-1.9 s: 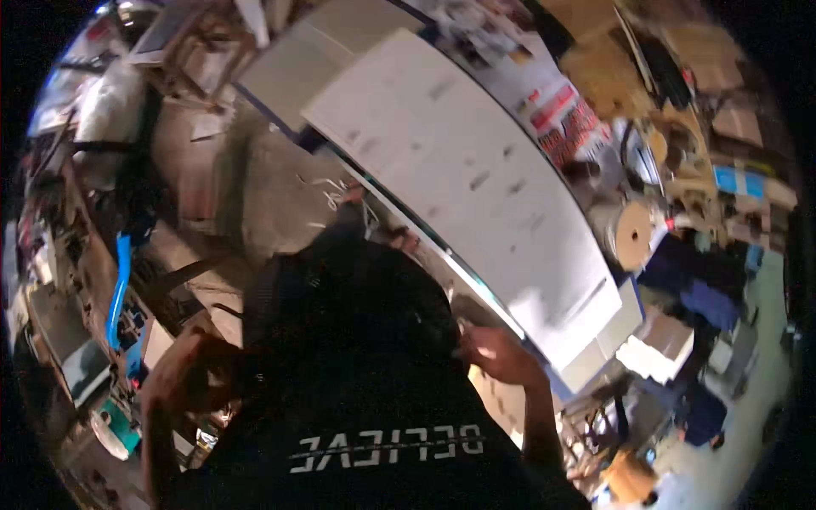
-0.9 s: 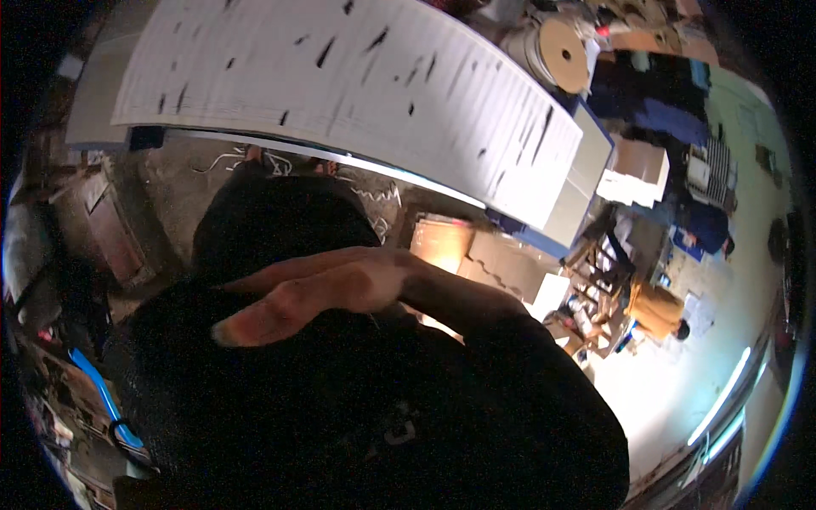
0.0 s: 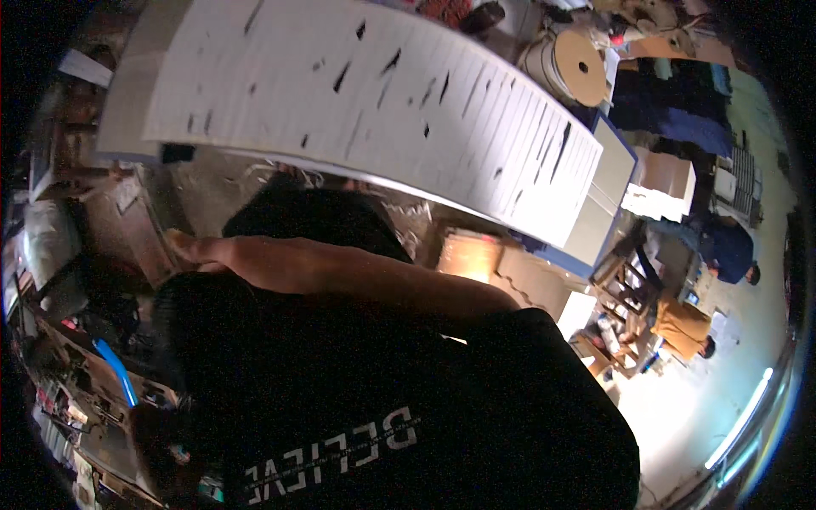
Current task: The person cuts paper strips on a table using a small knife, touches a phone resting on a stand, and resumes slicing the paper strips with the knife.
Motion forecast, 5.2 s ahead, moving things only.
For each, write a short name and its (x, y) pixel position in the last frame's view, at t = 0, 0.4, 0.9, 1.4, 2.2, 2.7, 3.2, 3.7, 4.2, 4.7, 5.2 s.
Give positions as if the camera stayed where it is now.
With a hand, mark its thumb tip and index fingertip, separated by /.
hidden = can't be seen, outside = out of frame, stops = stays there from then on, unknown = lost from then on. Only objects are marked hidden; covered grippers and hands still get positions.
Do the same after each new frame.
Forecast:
small utility knife: hidden hidden hidden hidden outside (548, 279) (540, 261) (538, 266) (532, 268) (536, 253) (539, 252)
left hand: (192, 380)/(182, 363) (217, 354)/(212, 339) (218, 325)/(215, 310) (197, 264)/(199, 250) (229, 178)/(259, 174) (561, 190)/(584, 180) (551, 204)/(584, 169) (554, 206)/(589, 171) (550, 202)/(584, 167) (542, 208)/(581, 180) (543, 211)/(583, 182)
right hand: (194, 313)/(195, 286) (327, 260)/(331, 250) (391, 269)/(388, 247) outside (508, 41)/outside (536, 295)/(539, 286) (517, 293)/(551, 259) (513, 304)/(543, 269) (516, 303)/(530, 284) (512, 278)/(544, 252) (518, 276)/(547, 254)

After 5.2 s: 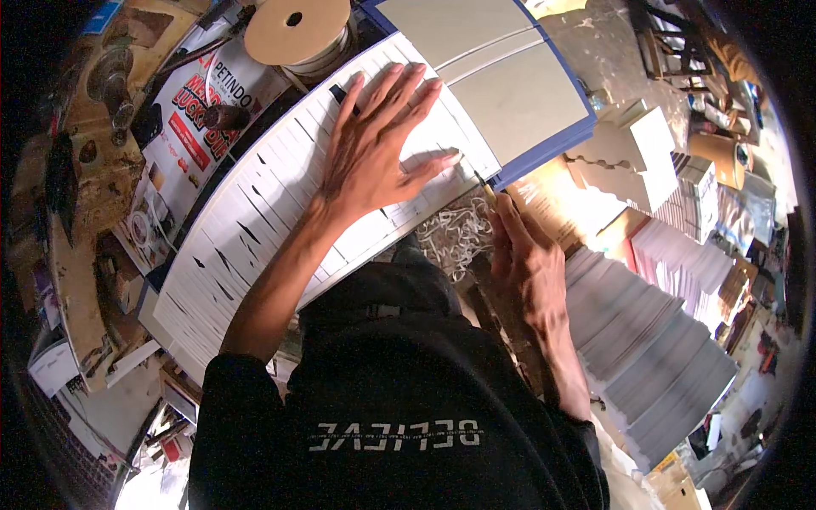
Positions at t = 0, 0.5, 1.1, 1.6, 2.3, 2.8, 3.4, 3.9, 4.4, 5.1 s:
small utility knife: (490, 193) (493, 190) (505, 203) (516, 244) (480, 193) (479, 191) (495, 200) (475, 202) (469, 202) (480, 215)
right hand: (498, 232)/(499, 186) (503, 231)/(501, 185) (522, 249)/(518, 217) (526, 266)/(527, 257) (491, 237)/(485, 184) (493, 241)/(484, 188) (509, 258)/(503, 224) (485, 239)/(482, 198) (479, 233)/(476, 205) (496, 264)/(490, 208)

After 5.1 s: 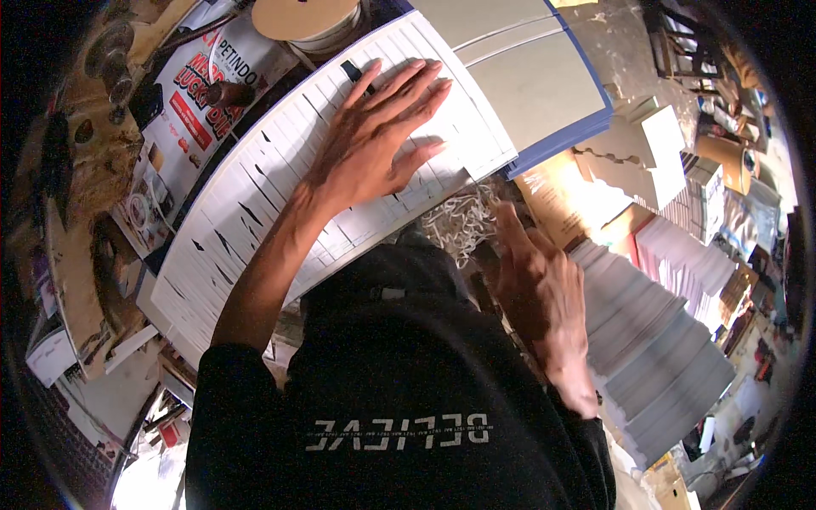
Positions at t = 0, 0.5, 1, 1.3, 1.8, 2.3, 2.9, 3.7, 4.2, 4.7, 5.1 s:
small utility knife: (495, 201) (531, 230) (468, 185) (471, 189) (472, 184) (470, 183) (481, 204) (483, 208) (497, 200) (497, 226) (471, 206)
left hand: (436, 142)/(448, 83) (431, 160)/(435, 90) (431, 155)/(438, 93) unknown
right hand: (508, 252)/(505, 195) (528, 262)/(528, 235) (482, 225)/(477, 183) (482, 242)/(476, 184) (485, 234)/(481, 179) (480, 226)/(477, 175) (489, 243)/(490, 205) (502, 249)/(496, 205) (496, 259)/(498, 231) (501, 263)/(504, 226) (482, 256)/(480, 204)

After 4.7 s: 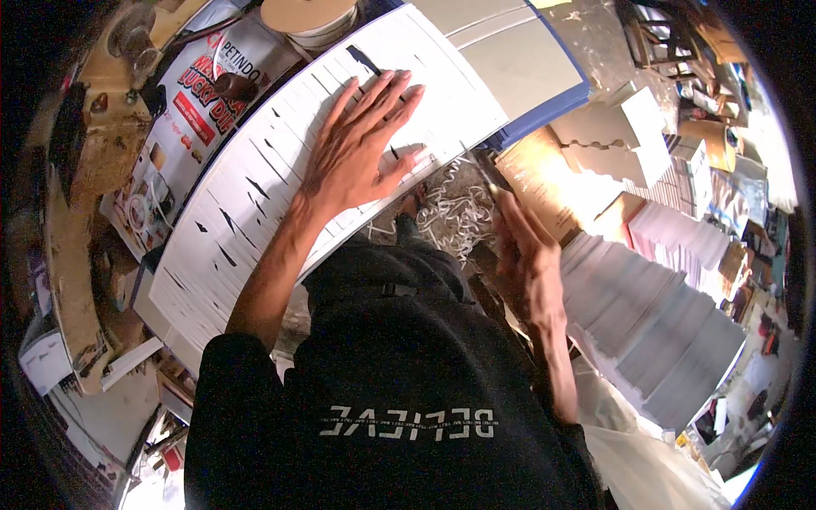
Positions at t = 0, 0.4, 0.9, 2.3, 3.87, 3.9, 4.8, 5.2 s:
small utility knife: (496, 190) (470, 176) (474, 181) (471, 191) (452, 187) (457, 192) (434, 182) (430, 182)
left hand: (418, 149)/(422, 88) (423, 147)/(425, 88) (423, 146)/(424, 90) (411, 144)/(413, 88) (399, 147)/(401, 92) (399, 147)/(401, 93) (390, 156)/(382, 98) unknown
right hand: (504, 227)/(503, 188) (484, 226)/(478, 171) (493, 233)/(481, 174) (482, 231)/(476, 183) (470, 231)/(457, 178) (474, 234)/(461, 183) (451, 225)/(437, 172) (449, 220)/(433, 173)

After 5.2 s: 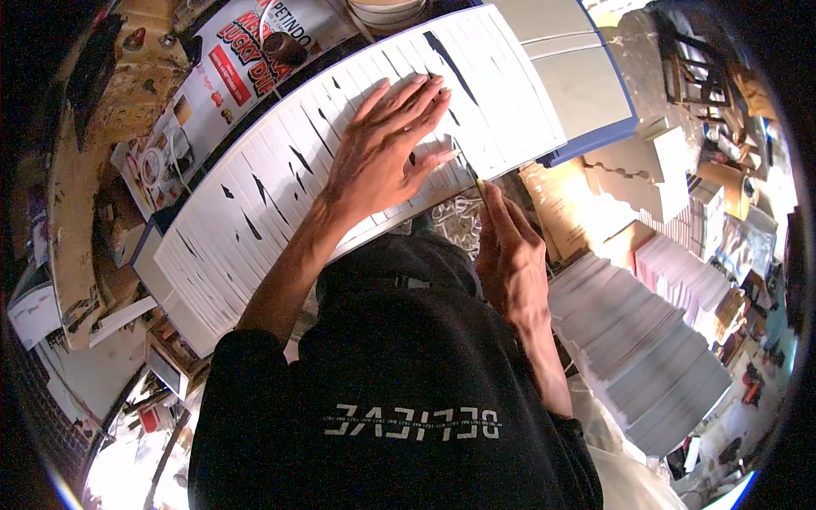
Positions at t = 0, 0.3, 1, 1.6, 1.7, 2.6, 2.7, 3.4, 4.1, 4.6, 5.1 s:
small utility knife: (481, 186) (482, 186) (499, 223) (480, 200) (478, 205) (494, 250) (509, 256) (465, 198) (474, 210) (477, 232) (465, 213)
right hand: (491, 226)/(487, 178) (491, 227)/(489, 177) (515, 262)/(509, 227) (482, 238)/(482, 202) (482, 246)/(480, 205) (501, 265)/(498, 254) (508, 277)/(507, 263) (476, 239)/(469, 194) (490, 255)/(484, 198) (487, 255)/(485, 245) (478, 259)/(469, 205)

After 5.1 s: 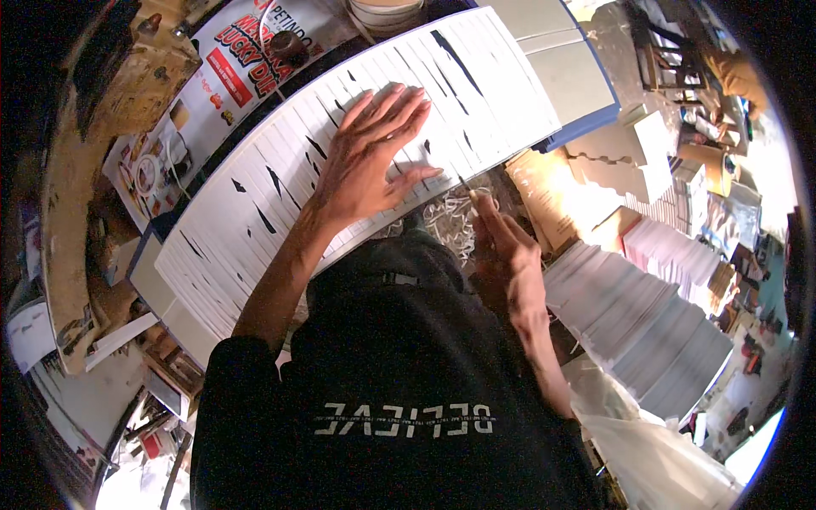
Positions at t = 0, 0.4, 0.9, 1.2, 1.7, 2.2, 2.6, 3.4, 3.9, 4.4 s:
small utility knife: (473, 198) (469, 198) (472, 202) (507, 244) (487, 222) (438, 238) (493, 200) (467, 212) (460, 207) (459, 218)
left hand: (432, 166)/(427, 102) (431, 165)/(429, 102) (429, 160)/(428, 101) (427, 158)/(432, 103) (411, 172)/(414, 114) (387, 216)/(407, 178) (401, 166)/(391, 110) (413, 160)/(416, 104) (412, 160)/(415, 104) (406, 155)/(409, 99)
right hand: (487, 241)/(478, 188) (475, 230)/(473, 195) (488, 237)/(484, 215) (514, 269)/(512, 257) (485, 240)/(486, 224) (444, 260)/(425, 250) (488, 243)/(484, 216) (475, 248)/(474, 209) (475, 249)/(466, 198) (473, 255)/(469, 219)

